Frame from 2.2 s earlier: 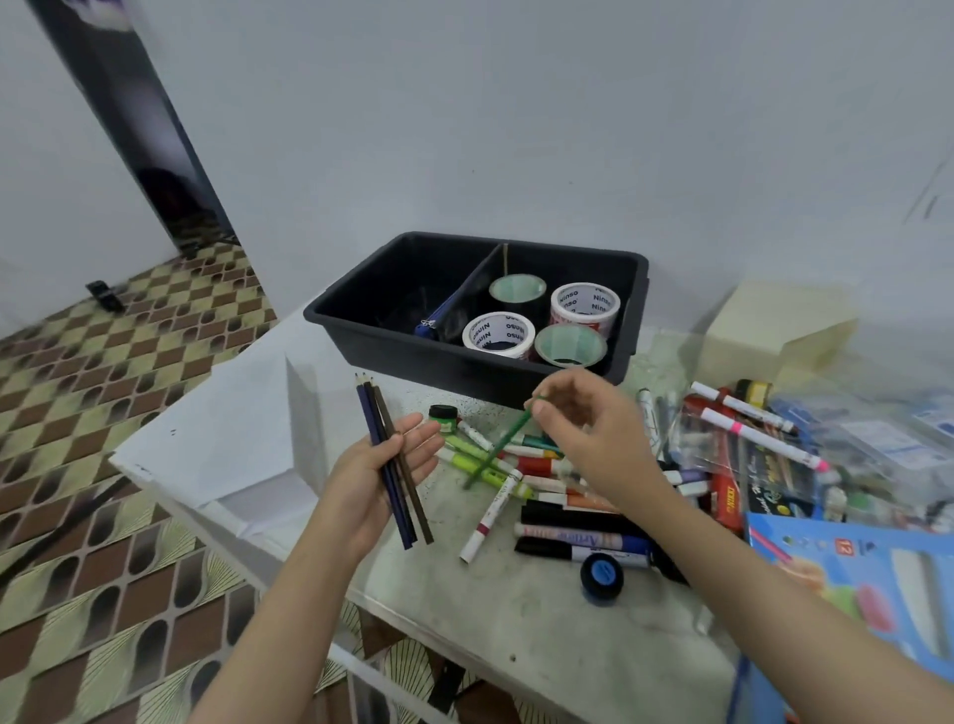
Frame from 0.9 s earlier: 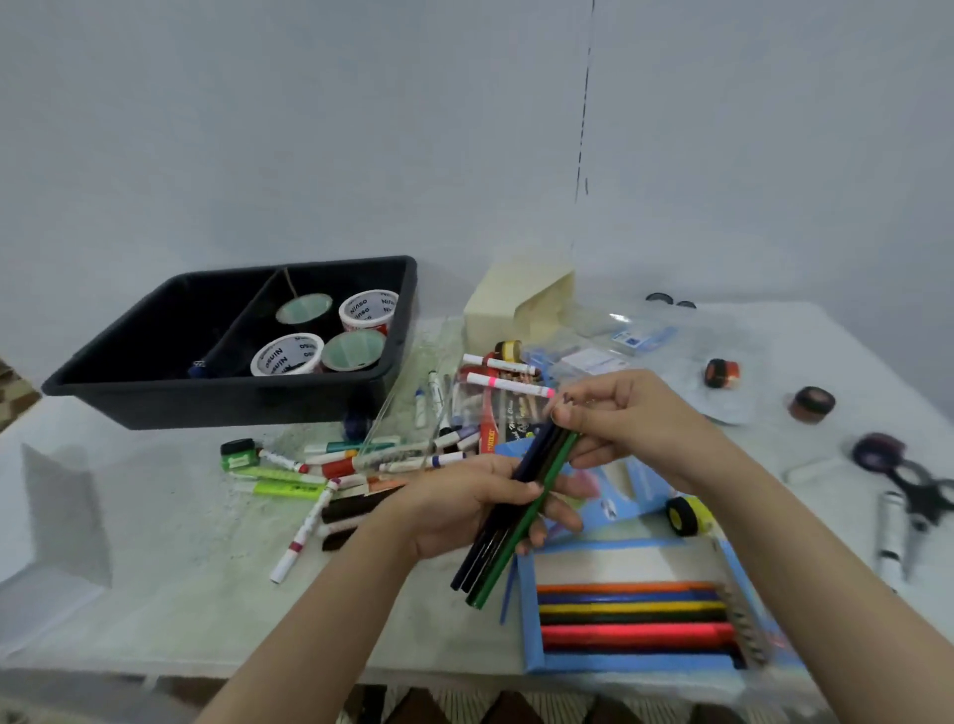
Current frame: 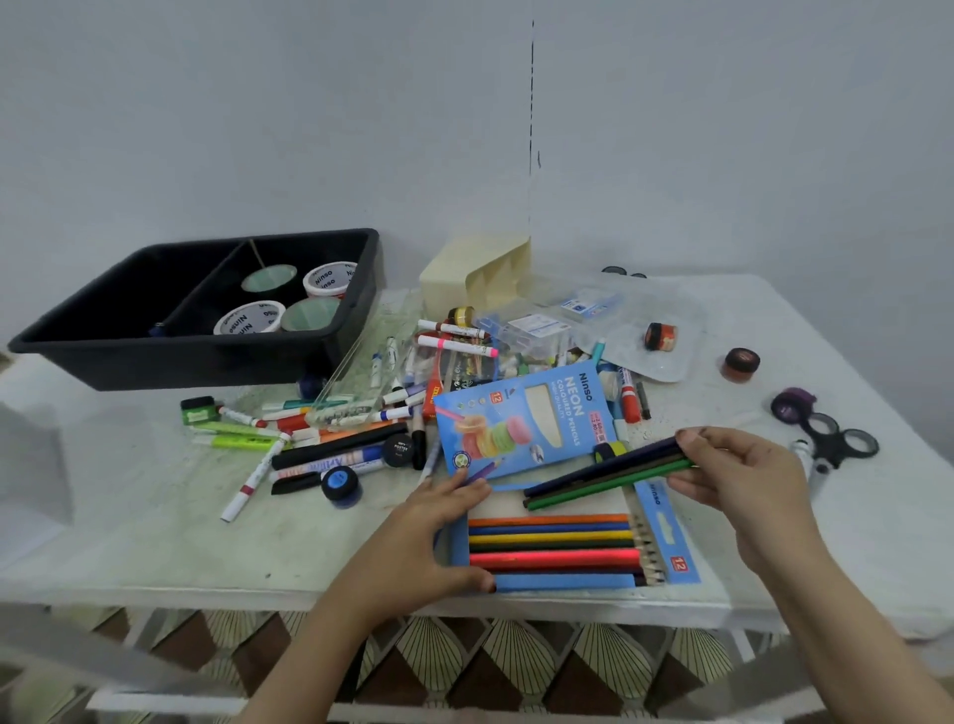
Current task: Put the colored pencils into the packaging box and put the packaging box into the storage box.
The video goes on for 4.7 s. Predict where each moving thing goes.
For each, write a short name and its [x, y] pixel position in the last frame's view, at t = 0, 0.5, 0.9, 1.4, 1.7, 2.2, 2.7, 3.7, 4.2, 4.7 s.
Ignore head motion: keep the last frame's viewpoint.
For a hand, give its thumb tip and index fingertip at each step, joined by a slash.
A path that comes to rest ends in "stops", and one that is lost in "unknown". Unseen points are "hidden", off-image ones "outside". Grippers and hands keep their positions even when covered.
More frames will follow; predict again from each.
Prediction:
bunch of dark colored pencils: [608, 467] [566, 482] [582, 497] [582, 497] [582, 497] [582, 497] [582, 497] [548, 507] [566, 497] [583, 455]
green colored pencil: [611, 484] [564, 501] [577, 511] [577, 511] [577, 511] [577, 511] [577, 511] [542, 520] [557, 507] [574, 467]
blue inner tray of colored pencils: [555, 537] [561, 537] [568, 535] [576, 537] [576, 537] [585, 541] [572, 543] [564, 546] [574, 529] [582, 490]
blue neon pencil packaging box: [525, 419] [525, 419] [525, 419] [525, 419] [525, 419] [525, 419] [528, 416] [453, 443] [360, 496] [374, 506]
left hand: [502, 579]/[498, 472] [521, 570]/[510, 471] [544, 571]/[520, 471] [545, 570]/[522, 473] [545, 568]/[523, 474] [544, 568]/[524, 477] [525, 491]/[519, 456] [474, 497]/[450, 387] [373, 559]/[369, 433] [373, 576]/[382, 453]
right hand: [681, 432]/[677, 433] [634, 466]/[632, 468] [617, 512]/[621, 448] [644, 503]/[633, 443] [645, 515]/[635, 482] [670, 507]/[640, 442] [615, 573]/[601, 516] [585, 603]/[544, 494] [596, 576]/[561, 492] [604, 535]/[580, 457]

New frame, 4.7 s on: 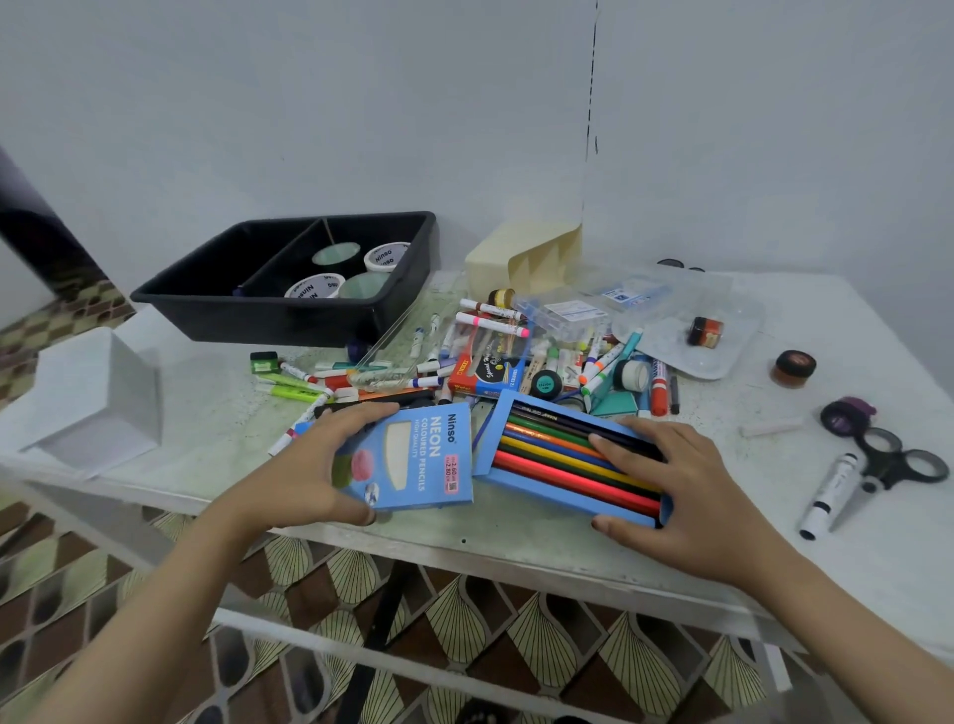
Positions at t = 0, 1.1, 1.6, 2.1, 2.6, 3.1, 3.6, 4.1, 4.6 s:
bunch of dark colored pencils: [581, 430] [580, 489] [587, 477] [590, 476] [523, 475] [528, 474] [531, 473] [532, 473] [536, 443]
green colored pencil: [574, 442] [576, 503] [586, 489] [588, 491] [520, 487] [524, 487] [529, 486] [530, 487] [538, 456]
blue inner tray of colored pencils: [572, 461] [577, 527] [576, 510] [585, 512] [558, 513] [549, 509] [538, 506] [533, 507] [546, 467]
blue neon pencil packaging box: [391, 458] [469, 518] [467, 501] [477, 504] [497, 508] [505, 508] [513, 506] [513, 507] [546, 465]
left hand: [376, 515]/[399, 409] [461, 568]/[486, 458] [462, 548]/[489, 445] [487, 556]/[497, 444] [508, 563]/[517, 450] [518, 561]/[521, 447] [523, 560]/[525, 445] [528, 563]/[526, 443] [554, 525]/[547, 427]
right hand: [595, 511]/[588, 437] [594, 589]/[564, 486] [658, 555]/[633, 502] [656, 584]/[620, 498] [609, 585]/[588, 469] [614, 576]/[595, 451] [601, 573]/[600, 447] [598, 571]/[587, 449] [606, 485]/[613, 414]

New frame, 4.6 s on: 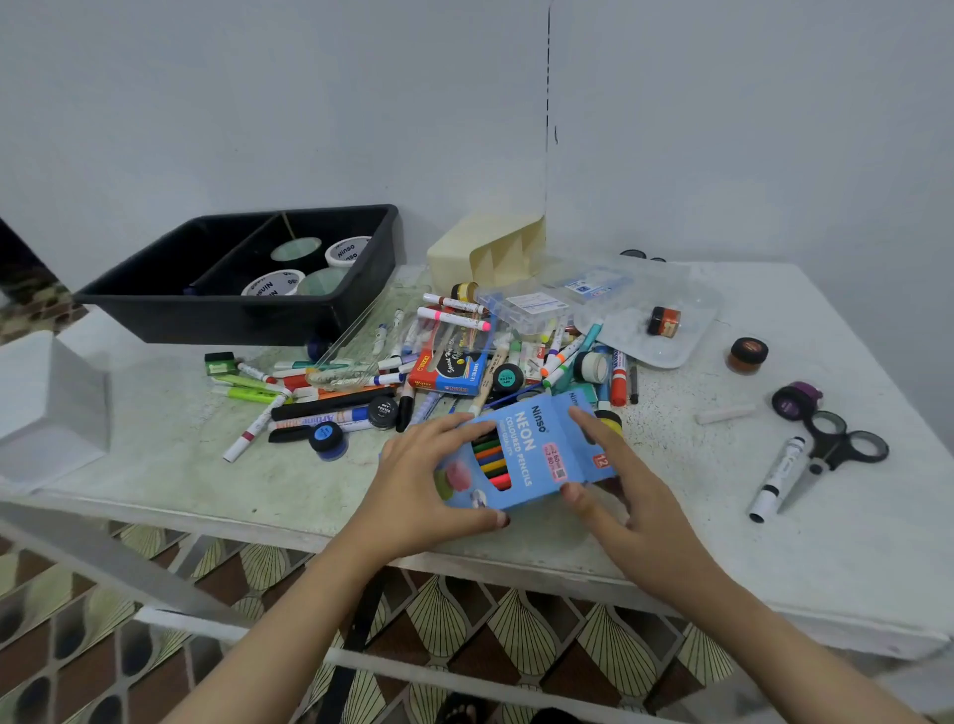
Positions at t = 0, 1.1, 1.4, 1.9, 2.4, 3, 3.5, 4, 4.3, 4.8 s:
bunch of dark colored pencils: [484, 439] [296, 283] [172, 233] [89, 189] [105, 226] [120, 261] [122, 260] [134, 264] [147, 270] [110, 244]
green colored pencil: [489, 452] [353, 306] [249, 262] [164, 211] [169, 246] [175, 282] [177, 281] [187, 284] [196, 290] [163, 270]
blue inner tray of colored pencils: [499, 463] [362, 324] [260, 280] [169, 222] [187, 277] [182, 283] [183, 284] [195, 290] [204, 294] [167, 274]
blue neon pencil packaging box: [502, 460] [368, 337] [270, 294] [181, 234] [197, 281] [191, 289] [192, 289] [204, 296] [212, 300] [177, 282]
left hand: [507, 520]/[501, 422] [310, 343]/[327, 322] [205, 300]/[217, 274] [97, 290]/[112, 256] [112, 294]/[115, 257] [122, 298]/[111, 257] [121, 299]/[107, 258] [123, 298]/[108, 257] [125, 301]/[109, 256] [113, 291]/[115, 255]
right hand: [557, 479]/[564, 407] [384, 363]/[374, 335] [287, 308]/[278, 282] [188, 238]/[185, 219] [180, 277]/[192, 277] [178, 296]/[200, 291] [177, 303]/[199, 292] [193, 317]/[231, 289] [223, 311]/[243, 283] [161, 267]/[175, 252]

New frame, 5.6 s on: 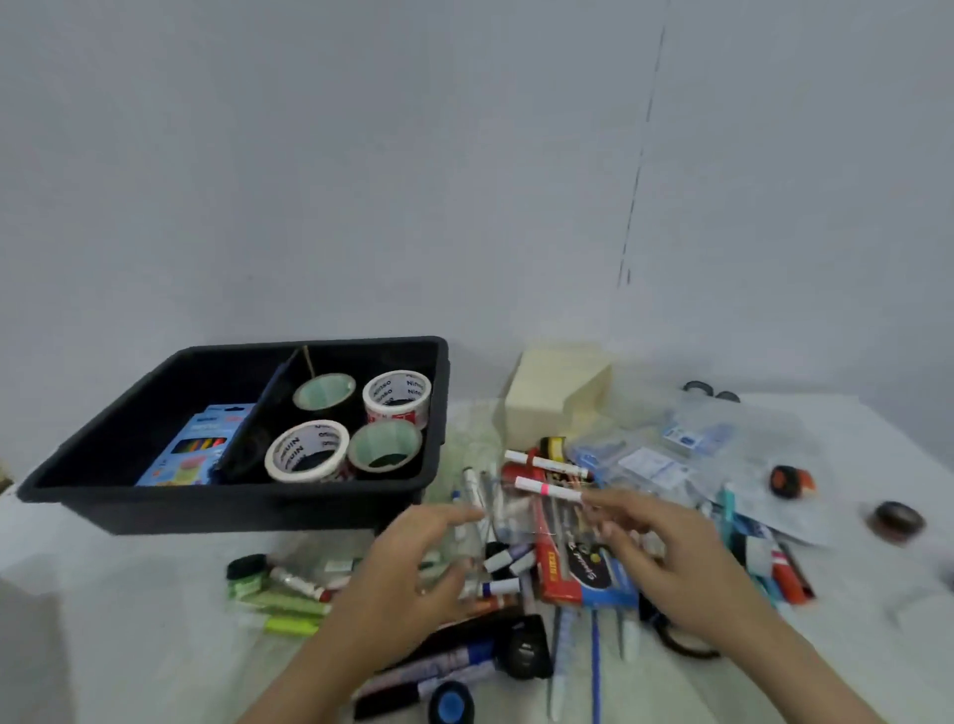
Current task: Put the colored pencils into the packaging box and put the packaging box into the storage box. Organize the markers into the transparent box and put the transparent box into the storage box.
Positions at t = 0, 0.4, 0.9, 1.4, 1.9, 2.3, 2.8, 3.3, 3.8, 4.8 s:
transparent hinged plastic box: [671, 452] [671, 452] [702, 452] [710, 426] [777, 352] [769, 372] [767, 536] [797, 722] outside outside
left hand: [478, 558]/[499, 518] [594, 663]/[567, 550] [577, 634]/[566, 555] [579, 622]/[563, 551] [598, 584]/[578, 521] [650, 522]/[637, 454] [657, 562]/[661, 518] outside/[665, 652] outside outside/[669, 709]
right hand: [599, 526]/[571, 500] [703, 524]/[686, 472] [706, 486]/[692, 444] [785, 419]/[759, 399] outside/[933, 305] outside [952, 565]/[953, 538] outside/[948, 670] outside outside

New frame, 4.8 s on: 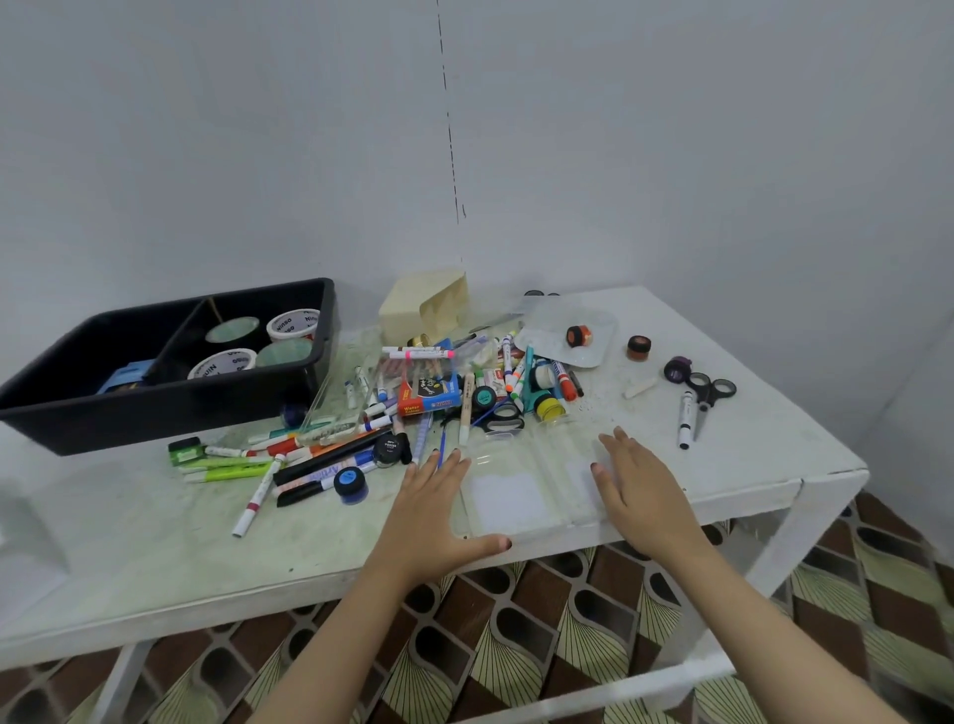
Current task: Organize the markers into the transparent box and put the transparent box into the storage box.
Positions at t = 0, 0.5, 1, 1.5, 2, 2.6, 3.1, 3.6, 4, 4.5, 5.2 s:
white marker with black band: [687, 419] [687, 419] [664, 393] [670, 404] [647, 420] [626, 456] [620, 467] [615, 469] stops
white marker with orange band: hidden hidden hidden hidden [505, 370] [548, 436] [548, 441] [565, 461] [578, 472] [598, 473] [599, 478]
left hand: [511, 540]/[470, 445] [525, 483]/[489, 397] [504, 364]/[510, 362] [506, 369]/[506, 367] [519, 381]/[514, 366] [564, 448]/[550, 378] [561, 449]/[554, 379] [576, 459]/[562, 408] [602, 466]/[586, 411] [621, 466]/[595, 418] [629, 483]/[593, 416]
right hand: [594, 461]/[600, 433] [667, 435]/[685, 411] [665, 409]/[674, 384] [660, 405]/[657, 410] [643, 407]/[653, 372] [608, 440]/[596, 404] [612, 460]/[587, 413] stops

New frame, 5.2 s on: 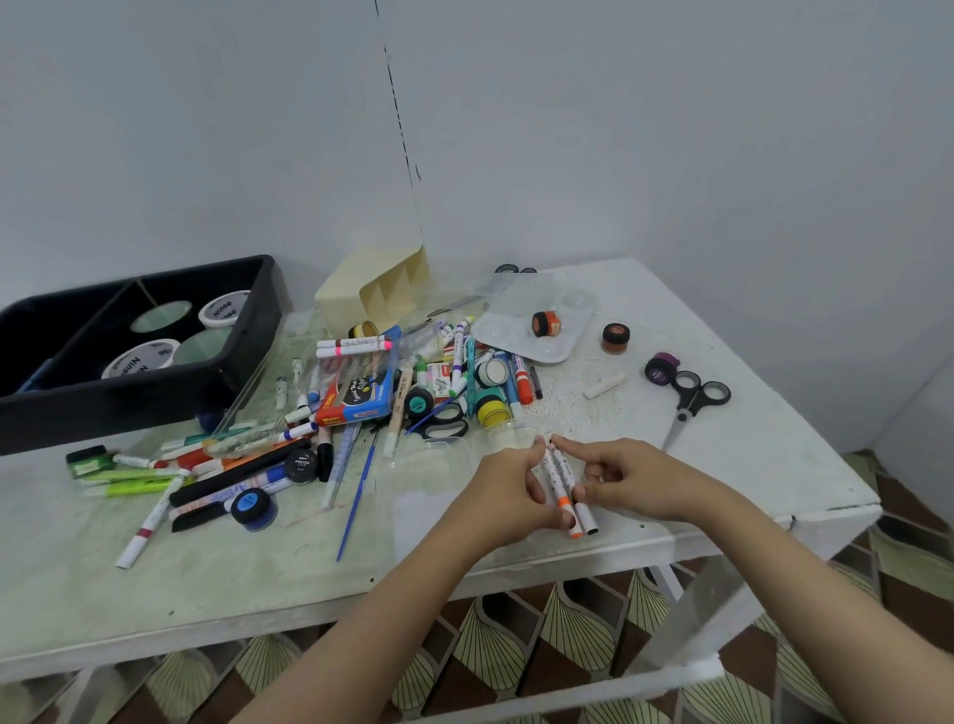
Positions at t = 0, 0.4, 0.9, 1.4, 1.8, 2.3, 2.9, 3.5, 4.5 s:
white marker with black band: [574, 488] [574, 487] [575, 489] [578, 507] stops
white marker with orange band: [560, 490] [562, 492] [561, 491] [564, 512] stops
white marker with purple band: [458, 345] [458, 345] [458, 345] [458, 345] [457, 348] [488, 303] [521, 358] [548, 463] [548, 497]
white marker with yellow band: [444, 337] [444, 337] [444, 337] [444, 337] [428, 335] [436, 327] [444, 293] [507, 453] [516, 483]
left hand: [575, 517]/[544, 428] [579, 516]/[554, 430] [575, 507]/[555, 440] [434, 383]/[436, 368] [414, 329]/[415, 315] [438, 302]/[433, 313] [444, 285]/[445, 282] [506, 439]/[510, 390] [519, 472]/[512, 428]
right hand: [567, 484]/[543, 430] [574, 501]/[544, 434] [570, 500]/[540, 433] [499, 359]/[502, 363] [446, 334]/[468, 324] [490, 276]/[496, 267] [525, 324]/[533, 314] [532, 428]/[538, 412] [541, 516]/[518, 443]

